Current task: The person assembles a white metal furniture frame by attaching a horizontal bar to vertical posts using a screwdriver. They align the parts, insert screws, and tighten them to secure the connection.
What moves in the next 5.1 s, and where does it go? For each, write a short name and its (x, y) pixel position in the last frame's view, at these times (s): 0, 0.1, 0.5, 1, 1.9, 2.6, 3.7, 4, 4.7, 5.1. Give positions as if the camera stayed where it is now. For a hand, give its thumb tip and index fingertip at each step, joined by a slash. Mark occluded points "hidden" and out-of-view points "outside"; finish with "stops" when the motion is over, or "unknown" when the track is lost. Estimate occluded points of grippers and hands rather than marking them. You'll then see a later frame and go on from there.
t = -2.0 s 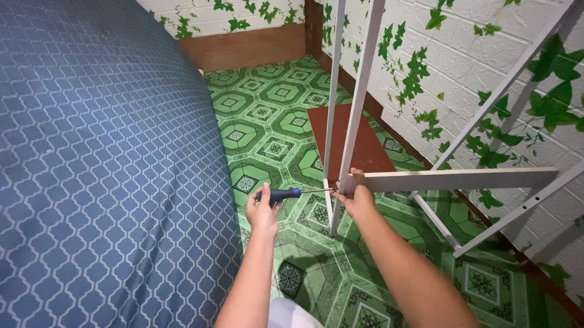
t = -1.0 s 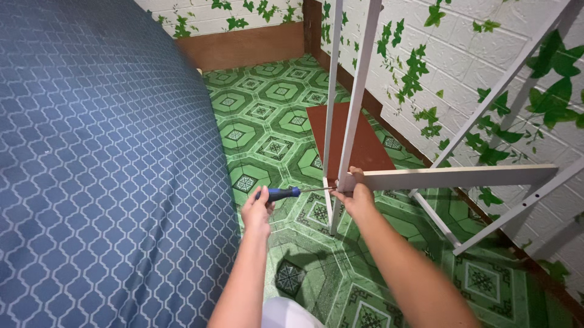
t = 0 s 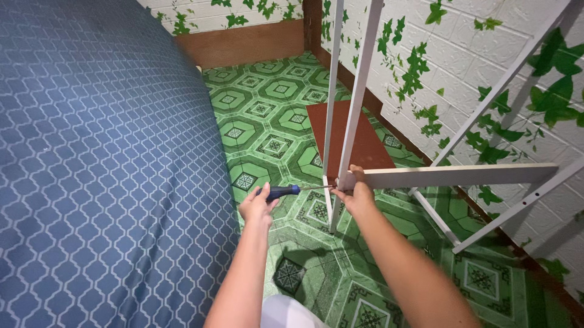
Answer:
blue-handled screwdriver: (292, 190) (292, 190) (293, 191) (286, 193) (310, 161) (348, 174) (360, 182) (379, 180) (419, 173) (456, 173)
flat white crossbar: (451, 176) (451, 175) (451, 176) (449, 175) (442, 181) (453, 179) (448, 183) (444, 187) (444, 220) (444, 220)
white rectangular metal frame: (357, 97) (357, 98) (358, 97) (358, 99) (369, 98) (356, 101) (359, 102) (358, 107) (434, 132) (434, 132)
left hand: (266, 185)/(260, 186) (267, 187)/(260, 186) (267, 195)/(260, 187) (267, 195)/(257, 184) (280, 185)/(279, 179) (312, 189)/(313, 181) (323, 194)/(321, 187) (343, 193)/(340, 185) (386, 187)/(383, 182) (429, 188)/(428, 184)
right hand: (352, 167)/(349, 169) (353, 168)/(350, 169) (353, 168)/(350, 170) (354, 167)/(351, 167) (360, 163)/(355, 163) (358, 173)/(355, 176) (380, 168)/(373, 176) (403, 170)/(391, 176) (460, 169)/(437, 174) (438, 181)/(439, 181)

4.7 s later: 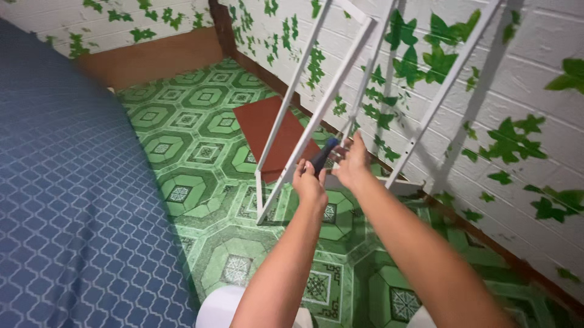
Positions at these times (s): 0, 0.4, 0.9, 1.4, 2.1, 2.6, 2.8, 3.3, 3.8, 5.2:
blue-handled screwdriver: (331, 145) (356, 138) (371, 143) (384, 143) (391, 129) (385, 122) (381, 122) hidden hidden (368, 108)
left hand: (307, 163)/(305, 159) (338, 155)/(338, 152) (355, 163)/(353, 153) (374, 163)/(380, 157) (381, 151)/(367, 122) (371, 132)/(365, 102) (375, 131)/(369, 103) (379, 120)/(371, 99) (379, 119)/(364, 93) (371, 110)/(369, 104)
right hand: (358, 133)/(343, 142) (344, 148)/(346, 147) (359, 160)/(366, 152) (369, 164)/(380, 151) (380, 144)/(391, 137) (387, 140)/(388, 120) (383, 136)/(385, 110) (382, 129)/(381, 101) (369, 126)/(367, 95) (369, 108)/(371, 75)

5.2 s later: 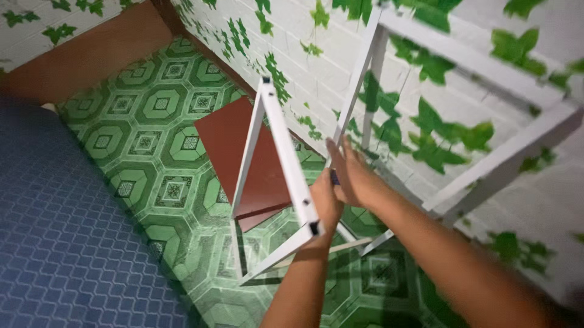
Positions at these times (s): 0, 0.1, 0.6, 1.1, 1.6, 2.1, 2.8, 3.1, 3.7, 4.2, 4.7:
blue-handled screwdriver: (334, 177) (334, 184) (309, 193) (337, 203) (338, 209) (342, 210) (358, 258) (364, 250) (361, 230) (356, 229) (361, 225)
left hand: (338, 181)/(336, 170) (339, 183)/(336, 173) (330, 195)/(323, 182) (326, 203)/(320, 186) (336, 216)/(338, 198) (333, 219)/(337, 204) (349, 267)/(357, 253) (354, 257)/(363, 235) (356, 238)/(360, 222) (349, 236)/(354, 215) (359, 236)/(353, 216)
right hand: (333, 192)/(333, 142) (324, 195)/(335, 146) (333, 201)/(343, 171) (351, 209)/(340, 182) (362, 216)/(342, 189) (362, 212)/(338, 189) (395, 278)/(376, 249) (398, 284)/(383, 250) (389, 251)/(376, 219) (373, 250)/(367, 216) (372, 254)/(370, 216)

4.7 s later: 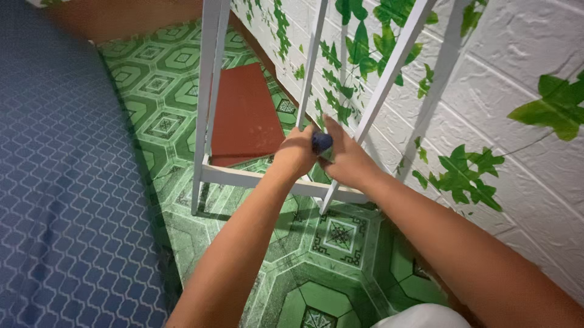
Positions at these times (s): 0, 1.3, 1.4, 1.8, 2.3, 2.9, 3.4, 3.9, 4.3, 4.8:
blue-handled screwdriver: (320, 142) (383, 141) (378, 143) (367, 132) (330, 139) (334, 141) (331, 139) (325, 137) (333, 142) (341, 129)
left hand: (315, 153)/(314, 131) (345, 157)/(346, 150) (348, 161)/(349, 147) (344, 149)/(351, 128) (338, 150)/(332, 139) (339, 153)/(335, 143) (339, 151)/(333, 141) (336, 149)/(330, 141) (343, 158)/(336, 144) (343, 143)/(337, 137)
right hand: (320, 162)/(326, 115) (375, 152)/(372, 144) (366, 155)/(365, 146) (349, 148)/(358, 138) (338, 154)/(339, 162) (327, 162)/(332, 167) (331, 163)/(334, 167) (345, 163)/(345, 170) (370, 166)/(361, 166) (371, 139)/(372, 150)

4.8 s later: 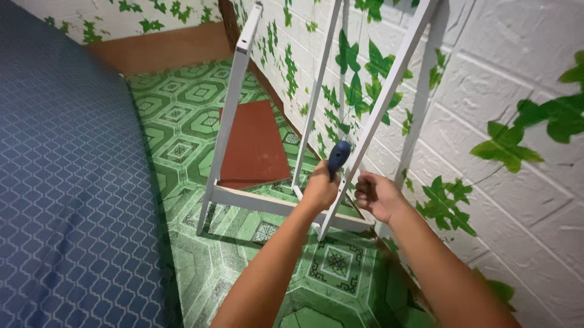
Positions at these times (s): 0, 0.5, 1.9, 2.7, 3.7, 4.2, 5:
blue-handled screwdriver: (336, 160) (348, 158) (366, 151) (373, 145) (364, 147) (363, 149) (356, 171)
flat white crossbar: (287, 210) (287, 210) (284, 206) (262, 186) (257, 183) (255, 184) (252, 181)
white rectangular metal frame: (225, 128) (225, 128) (211, 128) (120, 131) (105, 132) (102, 131) (106, 129)
white rectangular metal frame: (377, 114) (377, 114) (379, 102) (378, 93) (369, 91) (365, 91) (364, 93)
left hand: (337, 173)/(333, 168) (351, 174)/(343, 166) (313, 205)/(313, 205) (283, 183)/(279, 181) (279, 183)/(274, 174) stops
right hand: (362, 171)/(364, 180) (341, 166)/(346, 165) (349, 151)/(359, 155) (357, 146)/(367, 149) (349, 148)/(358, 153) (345, 151)/(352, 156) (337, 178)/(344, 177)

